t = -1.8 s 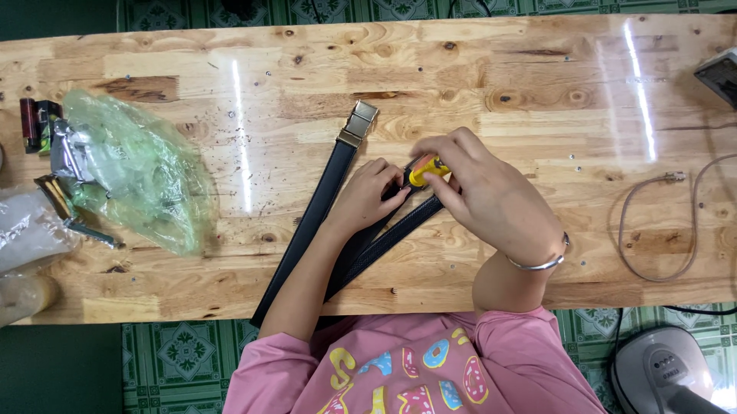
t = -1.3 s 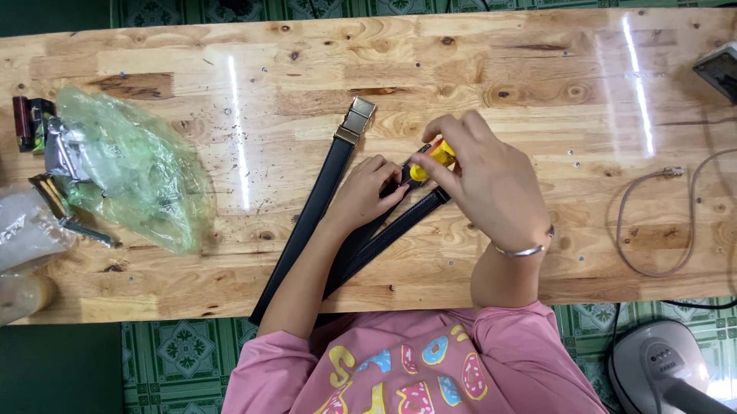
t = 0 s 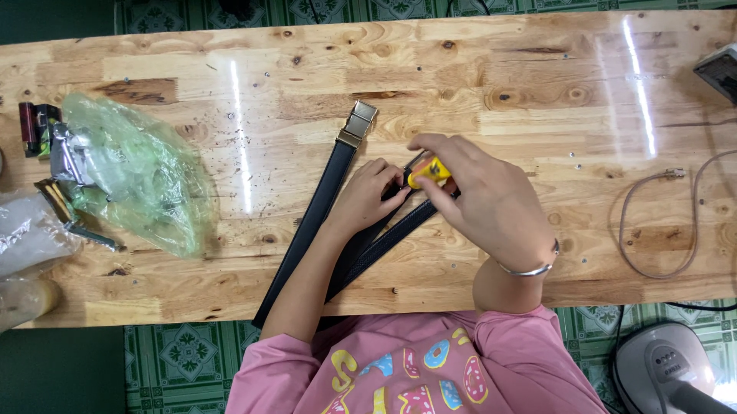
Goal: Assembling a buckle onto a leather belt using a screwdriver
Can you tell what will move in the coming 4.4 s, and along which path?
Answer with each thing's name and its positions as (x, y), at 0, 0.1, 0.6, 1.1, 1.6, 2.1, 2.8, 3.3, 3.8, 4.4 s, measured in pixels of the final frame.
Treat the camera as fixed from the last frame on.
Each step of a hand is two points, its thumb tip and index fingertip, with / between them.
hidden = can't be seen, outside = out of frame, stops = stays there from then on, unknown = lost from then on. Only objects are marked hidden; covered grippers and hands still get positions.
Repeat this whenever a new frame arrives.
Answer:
yellow and red screwdriver: (425, 174) (425, 172) (423, 169) (425, 171) (427, 168) (441, 169) (438, 181) (432, 185) (499, 153) (475, 116)
right hand: (419, 180)/(417, 150) (416, 175)/(414, 154) (424, 179)/(409, 144) (421, 185)/(410, 151) (410, 172)/(426, 155) (432, 168)/(446, 154) (426, 187)/(444, 164) (431, 200)/(425, 157) (538, 125)/(532, 122) (487, 146)/(495, 121)

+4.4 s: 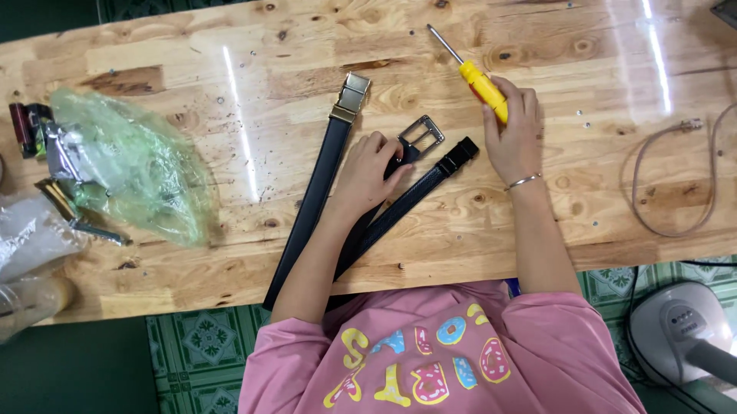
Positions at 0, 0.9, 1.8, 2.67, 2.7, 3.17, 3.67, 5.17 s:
black belt with silver pin buckle: (365, 220) (370, 201) (370, 201) (370, 201) (370, 201) (370, 201) (370, 201) (391, 189)
left hand: (409, 165)/(398, 156) (364, 123)/(334, 112) (356, 121)/(327, 110) (353, 119)/(327, 108) (353, 119)/(327, 108) (354, 119)/(327, 107) (353, 120)/(318, 96) (430, 151)/(399, 141)
right hand: (487, 108)/(494, 79) (484, 118)/(499, 87) (441, 238)/(451, 231) (390, 375)/(397, 358) (392, 375)/(394, 355) (402, 349)/(403, 359) (482, 147)/(484, 83) (481, 103)/(496, 87)

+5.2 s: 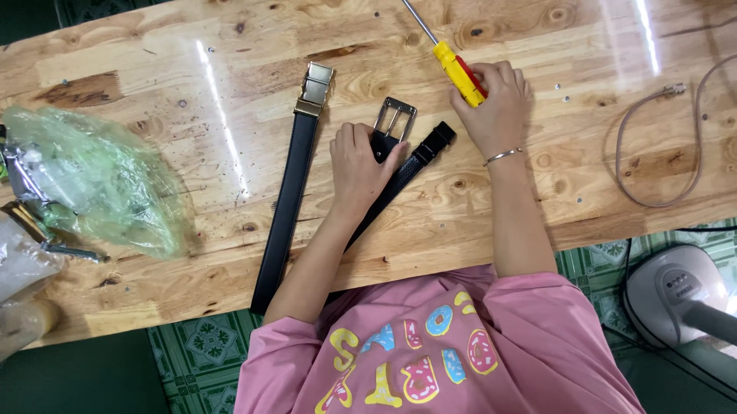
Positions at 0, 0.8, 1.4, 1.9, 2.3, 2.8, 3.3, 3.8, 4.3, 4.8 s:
yellow and red screwdriver: (446, 55) (507, 96) (500, 96) (497, 97) (497, 102) (492, 109) (502, 109) (501, 110) (503, 110) (510, 106)
black belt with silver pin buckle: (364, 187) (340, 197) stops
left hand: (403, 143)/(371, 135) (428, 171)/(406, 138) (429, 166)/(409, 149) (428, 163)/(414, 147) (425, 165)/(412, 150) (423, 166)/(412, 152) (428, 163)/(427, 147) (430, 163)/(428, 150) (433, 162)/(430, 150) (435, 163)/(424, 163)
right hand: (453, 88)/(468, 70) (552, 56)/(533, 61) (535, 60)/(523, 66) (515, 58)/(520, 69) (517, 60)/(518, 78) (507, 68)/(507, 72) (506, 63)/(503, 75) (504, 63)/(498, 75) (505, 63)/(500, 75) (514, 56)/(507, 71)

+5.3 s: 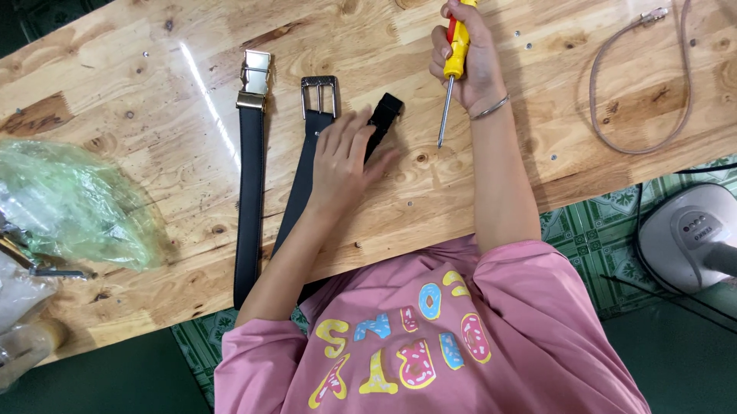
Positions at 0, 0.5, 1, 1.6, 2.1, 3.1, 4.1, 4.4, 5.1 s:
yellow and red screwdriver: (455, 63) (456, 62) (455, 60) (455, 59) (428, 53) (436, 48) (435, 50) (434, 50) (406, 46)
left hand: (393, 146)/(373, 134) (393, 176)/(378, 132) (393, 154)/(380, 125) (387, 148)/(384, 124) (360, 147)/(338, 115) (327, 143)/(298, 126) (329, 127)/(310, 123) (329, 127)/(317, 131) (331, 128)/(318, 132)
right hand: (450, 4)/(447, 22) (449, 4)/(446, 21) outside/(446, 17) outside/(445, 15) (429, 9)/(438, 10) (441, 6)/(448, 7) (441, 9)/(447, 11) (437, 10)/(446, 8) (422, 20)/(421, 11)

